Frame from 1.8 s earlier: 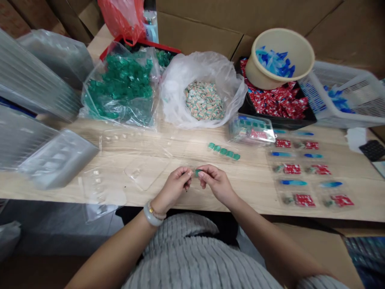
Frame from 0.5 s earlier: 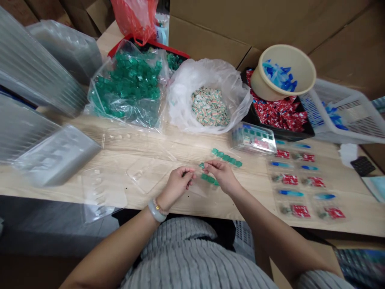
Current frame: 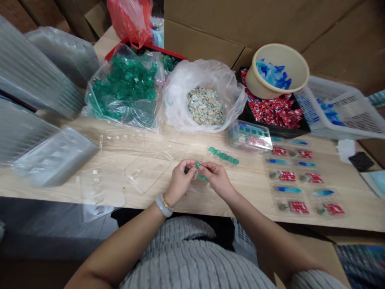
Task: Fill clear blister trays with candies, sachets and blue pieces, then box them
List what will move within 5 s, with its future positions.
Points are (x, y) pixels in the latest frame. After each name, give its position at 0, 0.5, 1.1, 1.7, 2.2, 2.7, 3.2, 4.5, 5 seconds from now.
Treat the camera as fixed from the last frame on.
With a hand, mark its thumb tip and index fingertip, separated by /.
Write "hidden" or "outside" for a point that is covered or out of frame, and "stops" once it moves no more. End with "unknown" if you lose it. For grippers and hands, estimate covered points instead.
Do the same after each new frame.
green square candy: (197, 165) (199, 165) (198, 164) (198, 170) (199, 173) hidden hidden hidden hidden
green square candy: hidden hidden hidden hidden hidden (182, 178) (187, 170) (191, 174) (189, 167)
left hand: (196, 168)/(196, 164) (196, 167)/(198, 164) (194, 165)/(196, 166) (194, 169)/(196, 169) (202, 175)/(199, 179) (184, 179)/(188, 173) (188, 173)/(189, 172) (192, 173)/(193, 176) (181, 174)/(182, 169)
right hand: (198, 167)/(198, 170) (200, 165)/(198, 169) (200, 169)/(197, 171) (203, 174)/(200, 176) (203, 180)/(199, 172) (197, 174)/(198, 173) (192, 174)/(187, 167) (191, 176)/(188, 173) (189, 169)/(191, 168)

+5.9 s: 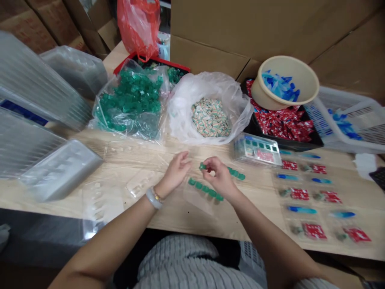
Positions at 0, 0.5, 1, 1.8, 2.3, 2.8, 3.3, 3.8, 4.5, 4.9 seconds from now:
green square candy: (203, 167) (206, 153) (203, 152) (201, 160) (205, 158) (203, 163) (203, 163) (203, 163) hidden hidden
green square candy: hidden hidden hidden hidden hidden hidden hidden hidden (193, 151) (189, 164)
green square candy: hidden hidden hidden hidden hidden hidden hidden hidden (159, 157) (181, 168)
left hand: (192, 163)/(192, 152) (198, 156)/(200, 151) (206, 148)/(203, 155) (192, 161)/(195, 162) (191, 159)/(195, 159) (176, 137)/(181, 138) (127, 86)/(129, 73) (122, 97)/(129, 97) (159, 157)/(165, 152) (186, 168)/(187, 164)
right hand: (202, 171)/(202, 167) (207, 156)/(206, 150) (205, 153)/(204, 150) (205, 161)/(198, 160) (200, 162)/(198, 157) (195, 143)/(195, 148) (174, 43)/(172, 32) (153, 95)/(148, 95) (195, 152)/(192, 150) (192, 166)/(188, 166)

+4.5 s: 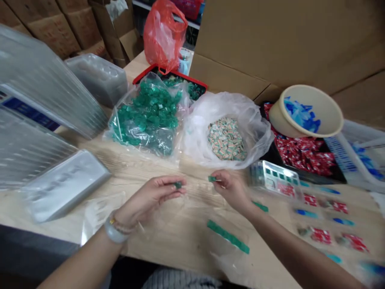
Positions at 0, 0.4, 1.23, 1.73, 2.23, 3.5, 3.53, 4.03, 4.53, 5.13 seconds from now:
green square candy: (212, 178) (203, 189) hidden hidden hidden hidden hidden hidden hidden hidden
green square candy: (178, 185) (199, 198) (223, 202) (227, 197) (220, 191) hidden hidden hidden hidden hidden
left hand: (179, 187)/(184, 180) (204, 199)/(205, 194) (221, 202)/(224, 202) (224, 199)/(222, 206) (214, 198)/(210, 203) (173, 67)/(172, 75) (174, 80)/(170, 83) (169, 97)/(167, 95) (163, 102)/(163, 101) (178, 177)/(182, 170)
right hand: (213, 180)/(210, 177) (207, 192)/(202, 191) (227, 206)/(223, 200) (235, 200)/(231, 194) (223, 194)/(222, 191) (181, 73)/(180, 74) (179, 78)/(177, 79) (178, 94)/(177, 97) (200, 160)/(197, 161) (197, 193)/(193, 190)

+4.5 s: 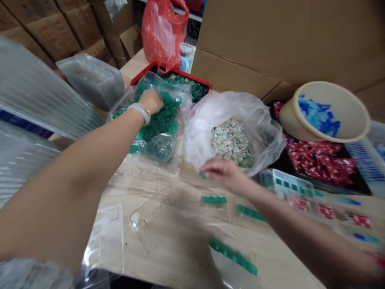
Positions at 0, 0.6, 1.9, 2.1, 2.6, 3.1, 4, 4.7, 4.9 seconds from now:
green square candy: (203, 174) hidden (189, 211) (188, 217) (188, 217) (188, 217) (188, 217) hidden hidden
green square candy: hidden (180, 189) (170, 217) (169, 218) (168, 220) (169, 220) (170, 221) (174, 226) (177, 223)
left hand: (162, 104)/(162, 102) (177, 191)/(181, 184) (171, 228)/(179, 219) (168, 230)/(177, 222) (168, 230)/(175, 223) (167, 231)/(176, 225) (169, 232)/(177, 222) (172, 242)/(173, 224) (172, 240)/(177, 222)
right hand: (202, 171)/(198, 172) (198, 204)/(195, 201) (188, 204)/(191, 200) (188, 208)/(190, 202) (192, 207)/(193, 203) (194, 207)/(191, 204) (193, 212)/(190, 201) (177, 239)/(170, 230) (179, 233)/(173, 225)

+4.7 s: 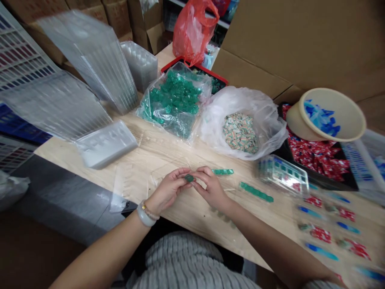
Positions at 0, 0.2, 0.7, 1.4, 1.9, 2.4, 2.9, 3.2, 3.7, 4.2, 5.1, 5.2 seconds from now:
green square candy: (189, 178) (190, 178) (186, 168) (192, 167) stops
small bunch of green candies: hidden hidden hidden hidden hidden (172, 153) (169, 160) (167, 168) (175, 180) (178, 180) (172, 178) (172, 177)
green square candy: hidden hidden hidden hidden hidden hidden hidden (188, 159) (187, 169) hidden hidden hidden
left hand: (190, 181)/(191, 172) (189, 183)/(193, 174) (178, 184)/(184, 172) (167, 115)/(168, 111) (170, 90)/(168, 90) (172, 150)/(175, 152) (168, 159)/(169, 156) (167, 167)/(171, 164) (177, 180)/(180, 177) (181, 178)/(181, 178) (174, 182)/(177, 173) (174, 180)/(177, 172)
right hand: (193, 183)/(188, 176) (194, 180)/(190, 174) (188, 170)/(185, 170) (190, 129)/(188, 125) (186, 108)/(183, 110) (195, 123)/(191, 120) (185, 141)/(180, 140) (192, 159)/(185, 154) (189, 170)/(184, 168) (187, 176)/(181, 171) (180, 174)/(177, 172) (180, 174)/(175, 168)

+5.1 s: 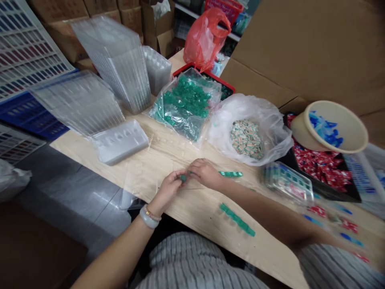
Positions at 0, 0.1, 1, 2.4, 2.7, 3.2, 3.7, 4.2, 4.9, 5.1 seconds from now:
small bunch of green candies: (183, 177) (184, 177) (190, 183) (184, 171) (188, 170) stops
small bunch of green candies: hidden hidden hidden hidden hidden hidden hidden hidden (183, 119) (185, 131)
left hand: (185, 181)/(188, 173) (186, 179)/(188, 172) (190, 178)/(191, 179) (179, 176)/(181, 180) (185, 162)/(185, 168) (218, 40)/(214, 42) unknown
right hand: (191, 174)/(187, 173) (191, 174)/(186, 168) (193, 185)/(189, 180) (184, 173)/(183, 170) (194, 161)/(193, 152) (206, 114)/(202, 112) (199, 95)/(193, 92) (195, 100)/(190, 97) (186, 123)/(181, 115) (192, 132)/(189, 127)

